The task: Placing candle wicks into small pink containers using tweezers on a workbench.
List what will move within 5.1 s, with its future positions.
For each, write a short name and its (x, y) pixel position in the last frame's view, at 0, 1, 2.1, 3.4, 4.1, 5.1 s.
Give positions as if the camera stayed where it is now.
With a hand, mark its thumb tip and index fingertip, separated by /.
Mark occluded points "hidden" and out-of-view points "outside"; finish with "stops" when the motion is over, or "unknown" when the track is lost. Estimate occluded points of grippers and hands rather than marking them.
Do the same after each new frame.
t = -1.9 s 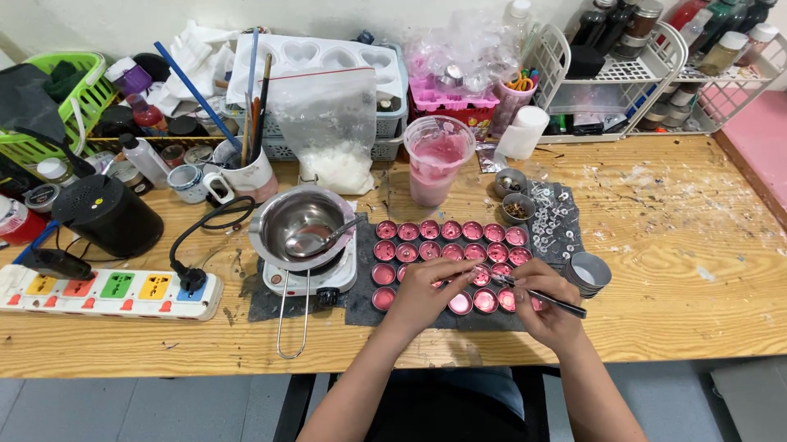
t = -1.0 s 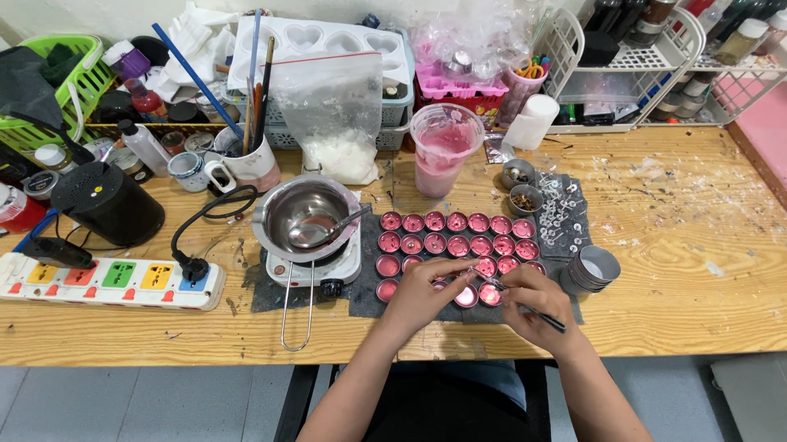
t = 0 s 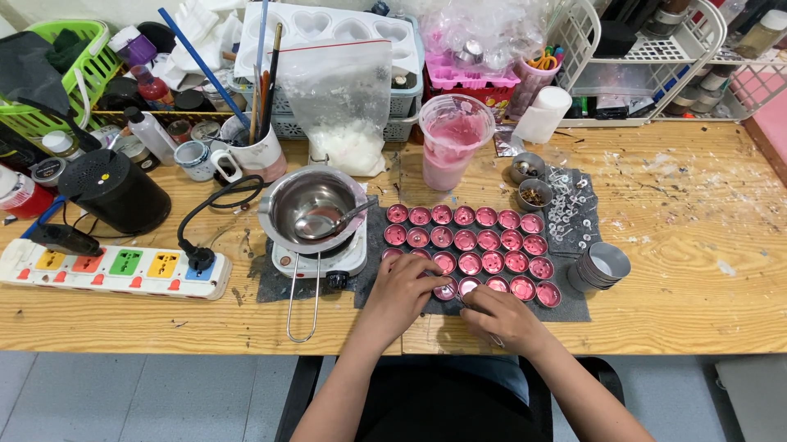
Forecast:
black metal tweezers: (484, 318) (516, 308) (701, 282) (624, 197) (622, 201) (613, 267)
left hand: (432, 292)/(447, 281) (449, 291)/(445, 283) (447, 287)/(443, 280) (548, 260)/(542, 253) (548, 260)/(539, 257) (541, 255)/(538, 244)
right hand: (468, 325)/(462, 310) (488, 306)/(498, 296) (671, 271)/(701, 271) (611, 197)/(616, 193) (611, 198)/(618, 192) (590, 261)/(599, 258)

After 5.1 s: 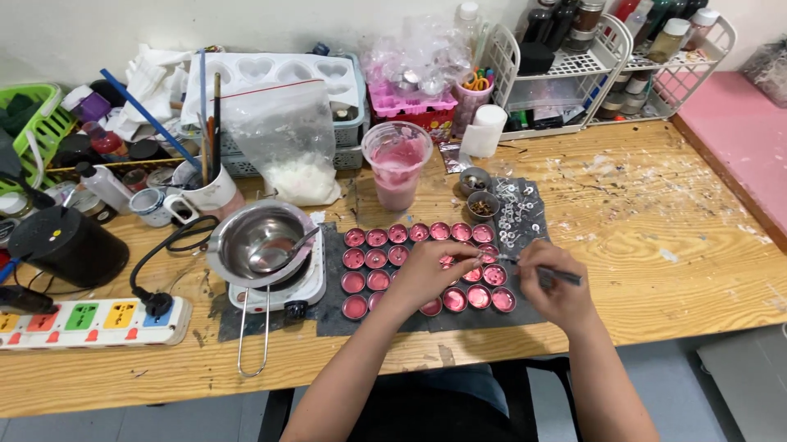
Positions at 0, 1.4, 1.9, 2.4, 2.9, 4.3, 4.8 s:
black metal tweezers: (541, 269) (464, 328) (467, 325) (574, 214) (555, 213) (570, 242) (399, 280)
small wick with metal tab: (489, 255) (432, 306) (433, 306) hidden hidden hidden hidden
small wick with metal tab: hidden hidden hidden hidden hidden (512, 237) (373, 273)
left hand: (478, 264)/(477, 254) (415, 307)/(428, 291) (414, 307)/(427, 290) (479, 283)/(487, 269) (501, 268)/(500, 265) (445, 260)/(454, 239) (341, 317)/(330, 285)
right hand: (522, 266)/(528, 262) (453, 325)/(449, 318) (456, 323)/(454, 315) (566, 212)/(569, 206) (542, 221)/(544, 216) (552, 238)/(560, 233) (391, 283)/(387, 278)

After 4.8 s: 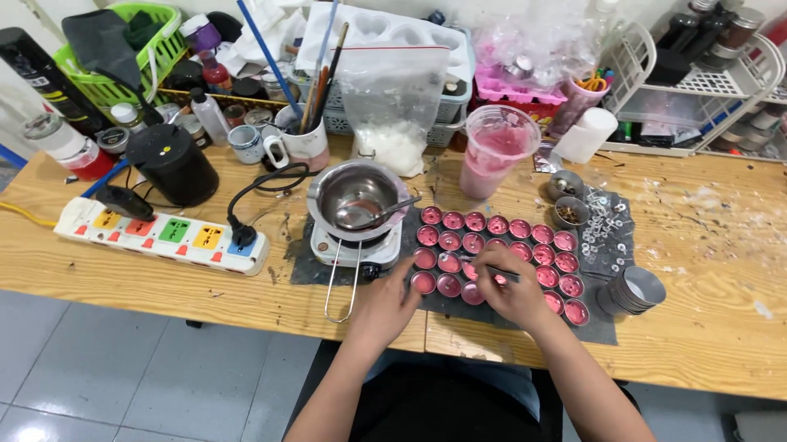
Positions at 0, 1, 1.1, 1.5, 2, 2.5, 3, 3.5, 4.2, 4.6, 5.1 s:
black metal tweezers: (488, 268) (457, 264) (457, 264) (457, 266) (651, 226) (663, 227) (654, 227) (654, 227) (662, 223) (657, 219) (696, 246)
small wick with metal tab: (453, 255) (430, 258) stops
small wick with metal tab: hidden hidden hidden hidden hidden hidden hidden hidden hidden (621, 219) (638, 232)
left hand: (418, 290)/(411, 257) (429, 289)/(424, 246) (428, 289)/(423, 249) (428, 288)/(426, 247) (430, 287)/(428, 250) (446, 286)/(446, 251) (583, 294)/(589, 267) (600, 288)/(592, 271) (596, 273)/(590, 265) (595, 274)/(586, 268) (592, 264)/(591, 233)
right hand: (478, 269)/(478, 263) (447, 266)/(441, 259) (447, 266)/(441, 260) (446, 269)/(443, 261) (633, 222)/(643, 214) (652, 229)/(654, 223) (641, 230)/(641, 223) (641, 229)/(642, 225) (651, 223)/(653, 220) (646, 219)/(644, 214) (668, 242)/(670, 236)

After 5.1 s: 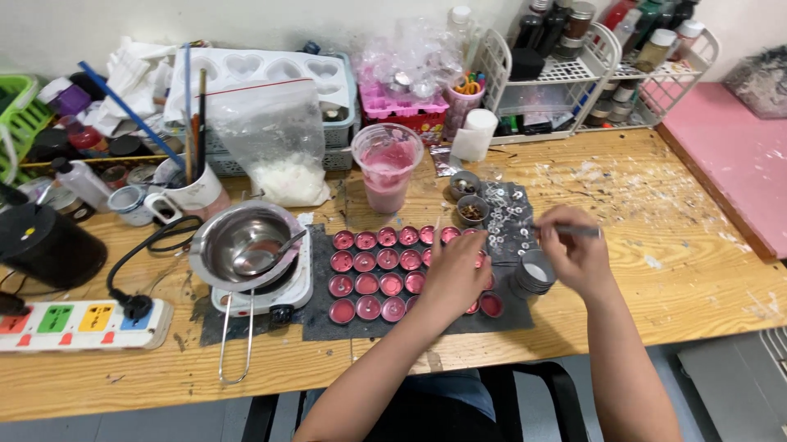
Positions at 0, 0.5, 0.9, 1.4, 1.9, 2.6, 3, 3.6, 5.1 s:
black metal tweezers: (564, 228) (461, 296) (440, 296) (431, 299) (397, 303) (394, 301) (397, 301) (449, 281) (556, 207)
small wick with metal tab: (518, 225) (416, 277) (401, 281) (389, 282) (371, 284) hidden hidden hidden (364, 285)
left hand: (489, 261)/(483, 232) (401, 287)/(406, 277) (384, 291)/(388, 281) (378, 293)/(375, 271) (357, 312)/(347, 269) (364, 311)/(360, 274) (367, 310)/(361, 275) (364, 312)/(362, 279) (503, 276)/(496, 262)
right hand: (543, 229)/(543, 223) (440, 298)/(436, 292) (423, 297)/(416, 292) (416, 299)/(412, 294) (386, 307)/(377, 299) (388, 301)/(373, 294) (388, 301)/(375, 293) (436, 280)/(431, 272) (547, 209)/(546, 205)

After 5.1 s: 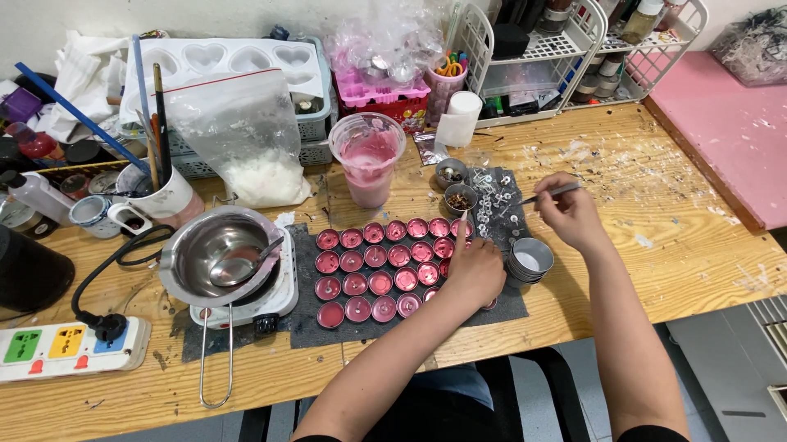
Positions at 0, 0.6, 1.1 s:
black metal tweezers: (548, 194) (445, 298) (400, 303)
small wick with metal tab: (510, 206) (409, 280) (371, 289)
left hand: (497, 268)/(489, 253) (360, 294)/(371, 259) (361, 304)/(370, 276)
right hand: (539, 197)/(539, 192) (431, 297)/(427, 292) (392, 304)/(386, 298)

